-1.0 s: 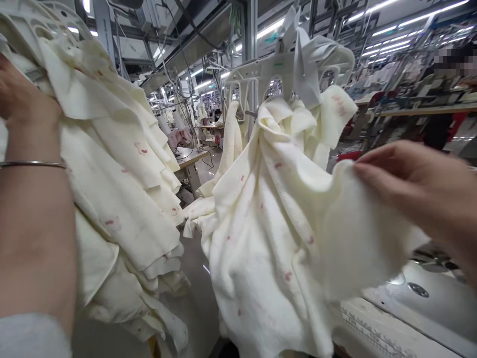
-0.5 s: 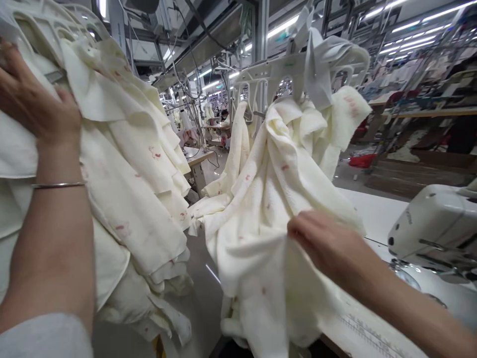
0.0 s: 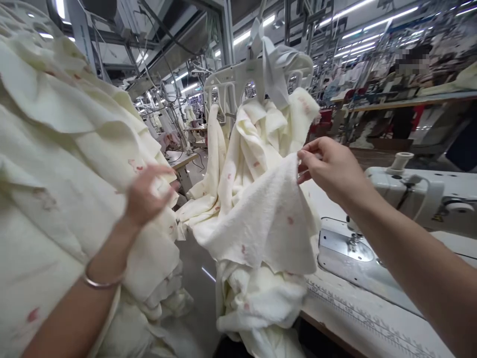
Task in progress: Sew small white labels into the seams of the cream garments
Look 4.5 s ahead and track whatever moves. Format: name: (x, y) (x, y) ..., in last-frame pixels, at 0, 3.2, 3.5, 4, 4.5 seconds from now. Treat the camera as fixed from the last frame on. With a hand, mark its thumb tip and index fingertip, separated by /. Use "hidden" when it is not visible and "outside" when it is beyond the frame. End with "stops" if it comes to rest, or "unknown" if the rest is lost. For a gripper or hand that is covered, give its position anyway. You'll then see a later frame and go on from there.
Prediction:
cream garment with pink print: (257, 214) hidden (243, 225) (262, 213) (257, 201)
right hand: (298, 154)/(300, 156) (326, 279)/(314, 263) (290, 263)/(272, 255) (399, 304)/(365, 282) (347, 289)/(327, 273)

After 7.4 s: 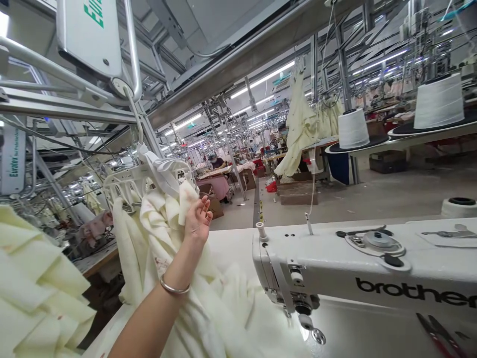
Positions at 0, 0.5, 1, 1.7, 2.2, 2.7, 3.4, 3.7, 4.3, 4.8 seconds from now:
cream garment with pink print: (201, 298) (201, 298) (201, 298) (201, 298) (201, 298) (184, 289) (188, 281) (188, 284) stops
small white label: hidden hidden outside outside outside (278, 356) (294, 349) stops
left hand: (197, 199)/(200, 198) (208, 210)/(207, 211) outside outside (258, 354)/outside (275, 325)/(278, 330) (288, 337)/(285, 343) stops

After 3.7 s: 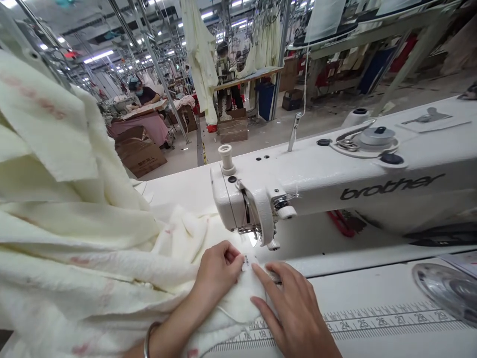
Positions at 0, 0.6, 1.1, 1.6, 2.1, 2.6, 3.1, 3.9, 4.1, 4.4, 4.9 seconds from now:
small white label: (246, 263) (247, 261) (247, 260) (247, 260) (247, 259) (246, 261) (247, 260) (243, 262) (238, 252) (238, 250) (238, 244)
left hand: (241, 257)/(239, 262) (241, 255)/(239, 261) (239, 255)/(238, 260) (238, 255)/(237, 259) (239, 255)/(238, 260) (236, 277)/(244, 262) (241, 299)/(253, 269) (241, 290)/(252, 265) (235, 281)/(245, 257) (234, 279)/(244, 253) (234, 274)/(243, 251)

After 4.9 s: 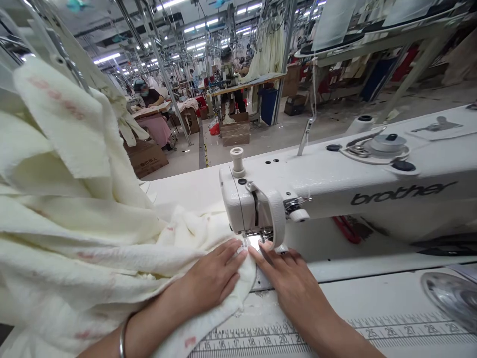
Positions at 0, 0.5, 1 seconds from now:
cream garment with pink print: (123, 261) (119, 255) (112, 259)
left hand: (238, 277)/(247, 254) (236, 262)/(242, 249) (235, 263)/(244, 245)
right hand: (285, 267)/(251, 249) (291, 269)/(253, 249) (275, 285)/(244, 260)

